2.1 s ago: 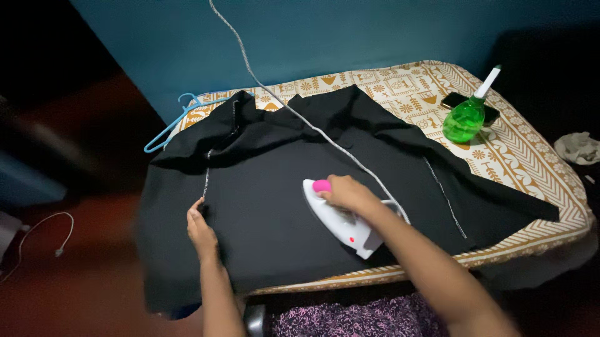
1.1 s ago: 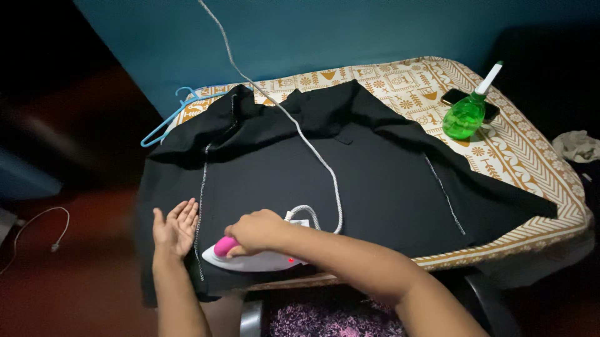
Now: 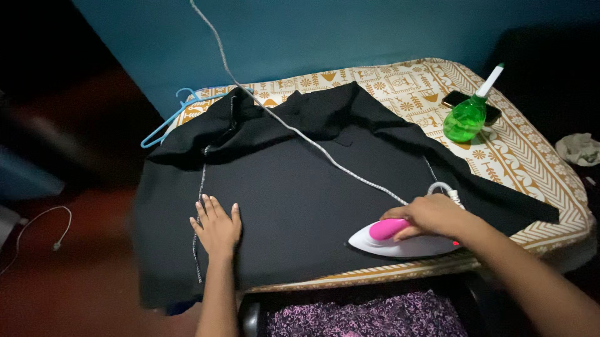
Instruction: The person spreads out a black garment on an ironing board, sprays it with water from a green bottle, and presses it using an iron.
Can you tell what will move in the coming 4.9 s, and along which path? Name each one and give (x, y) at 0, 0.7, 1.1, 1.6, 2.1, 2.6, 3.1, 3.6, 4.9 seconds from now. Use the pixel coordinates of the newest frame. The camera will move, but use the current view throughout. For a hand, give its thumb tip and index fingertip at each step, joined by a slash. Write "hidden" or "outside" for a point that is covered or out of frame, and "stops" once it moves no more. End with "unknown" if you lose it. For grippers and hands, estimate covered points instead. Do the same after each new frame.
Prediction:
white and pink iron: (405, 238) (335, 222) (275, 213) (260, 165) (341, 150) (388, 157) (376, 216) (428, 5) (406, 81)
left hand: (233, 206)/(209, 197) (220, 203)/(210, 197) (197, 205)/(198, 196) (212, 201)/(202, 193) (219, 202)/(209, 197) (220, 202)/(208, 198) (226, 204)/(210, 199) (226, 205)/(210, 199) (203, 215)/(190, 229)
right hand: (394, 246)/(379, 219) (330, 232)/(327, 209) (265, 224)/(261, 199) (243, 158)/(249, 145) (322, 138)/(337, 125) (368, 147)/(385, 135) (359, 214)/(370, 195) (433, 45)/(435, 15) (435, 190)/(450, 193)

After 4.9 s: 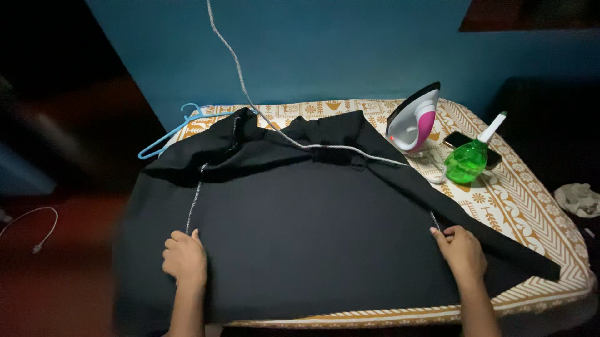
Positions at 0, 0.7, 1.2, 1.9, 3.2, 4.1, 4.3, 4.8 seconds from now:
black shirt: (307, 225) (303, 234) (300, 264) (304, 247) (300, 243) (300, 235) (301, 232) (307, 236)
left hand: (196, 232)/(180, 245) (165, 272)/(159, 287) (149, 310)/(137, 315) (240, 182)/(230, 177) (281, 185)/(281, 173) (247, 198)/(233, 189) (260, 207)/(244, 192) (229, 218)/(214, 205)
right hand: (433, 231)/(448, 236) (467, 261)/(475, 264) (502, 310)/(510, 311) (374, 164)/(378, 157) (316, 187)/(314, 178) (338, 203)/(356, 184) (335, 217)/(351, 198) (441, 203)/(432, 205)

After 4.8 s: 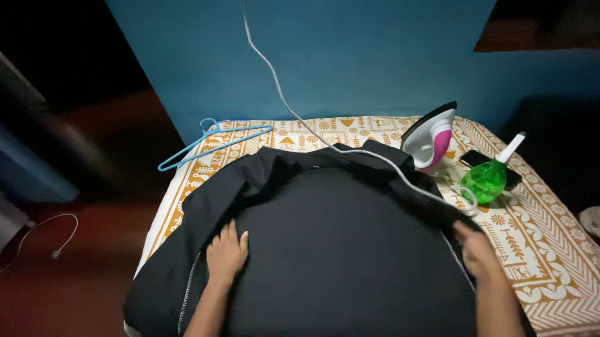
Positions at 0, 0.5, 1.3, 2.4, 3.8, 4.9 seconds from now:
white and pink iron: (429, 139) (429, 139) (429, 139) (405, 132) (369, 226) (427, 215)
black shirt: (323, 253) (323, 255) (325, 253) (319, 265) stops
left hand: (245, 233)/(230, 220) (281, 242)/(270, 221) (257, 263)/(232, 245) (244, 259)/(232, 246) (293, 220)/(288, 212) (299, 224)/(292, 211)
right hand: (460, 222)/(450, 222) (358, 253)/(365, 233) (412, 258)/(438, 237) (407, 146)/(426, 127) (347, 221)/(360, 208) (406, 206)/(422, 193)

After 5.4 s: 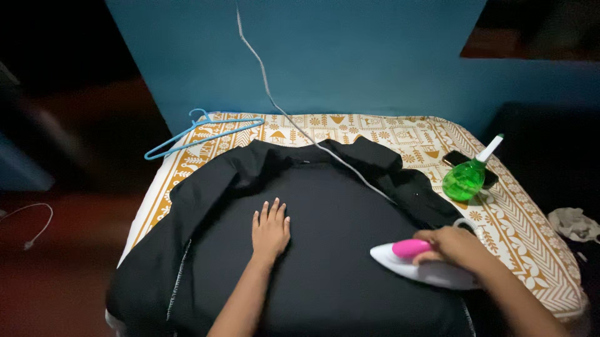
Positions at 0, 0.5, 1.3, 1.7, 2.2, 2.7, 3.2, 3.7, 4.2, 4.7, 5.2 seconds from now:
white and pink iron: (424, 262) (372, 262) (304, 216) (312, 286) (277, 224) (272, 252) (247, 234) (235, 243) (288, 252) (303, 191) (280, 179)
black shirt: (311, 251) (311, 251) (311, 251) (311, 251) (311, 251) (311, 251) (311, 251) (311, 251) (313, 215) (306, 249) (303, 247)
left hand: (287, 220)/(281, 204) (240, 232)/(228, 215) (217, 225)/(214, 217) (207, 223)/(211, 216) (175, 230)/(200, 217) (165, 232)/(191, 217) (146, 239)/(183, 224) (137, 237)/(172, 218) (243, 202)/(246, 199) (220, 141)/(232, 142) (210, 136)/(232, 144)
right hand: (415, 265)/(413, 245) (359, 266)/(363, 242) (284, 218)/(297, 200) (302, 303)/(308, 273) (258, 225)/(270, 207) (254, 260)/(264, 236) (226, 239)/(238, 220) (210, 250)/(225, 231) (265, 253)/(282, 235) (286, 189)/(298, 175) (264, 172)/(272, 164)

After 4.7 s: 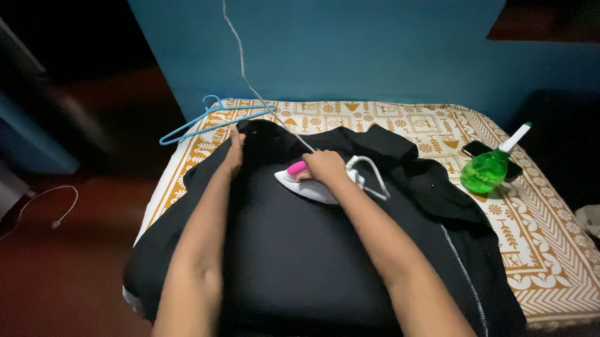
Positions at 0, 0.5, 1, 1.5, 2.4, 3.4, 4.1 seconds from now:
white and pink iron: (314, 181) (291, 168) (263, 201) (293, 262) (396, 238) (419, 287) (428, 238)
black shirt: (314, 239) (312, 237) (335, 224) (316, 218) (318, 236) (333, 239) (333, 239)
left hand: (232, 129)/(244, 131) (222, 124)/(244, 133) (230, 141)/(253, 157) (245, 175)/(251, 182) (270, 196)/(257, 182) (325, 200)/(331, 180) (391, 158)/(380, 144)
right hand: (297, 179)/(309, 164) (275, 161)/(283, 153) (242, 205)/(254, 188) (274, 267)/(288, 244) (370, 227)/(389, 217) (395, 284)/(410, 262) (405, 215)/(431, 212)

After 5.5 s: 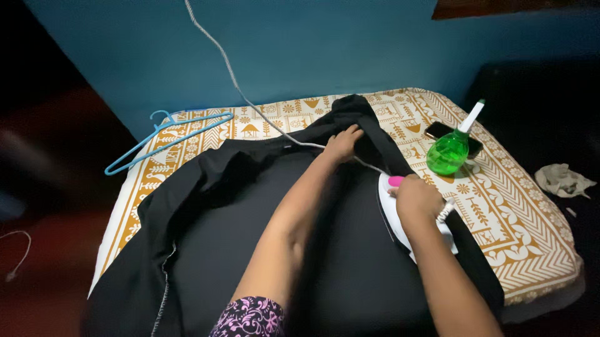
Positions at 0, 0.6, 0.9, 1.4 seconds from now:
white and pink iron: (409, 215) (401, 191) (395, 203) (374, 174)
black shirt: (319, 243) (305, 240) (308, 237) (312, 239)
left hand: (351, 153)/(362, 132) (339, 171)/(345, 165) (333, 161)/(332, 151) (323, 146)/(319, 143)
right hand: (389, 192)/(412, 188) (385, 170)/(403, 167) (371, 185)/(391, 179) (353, 160)/(370, 151)

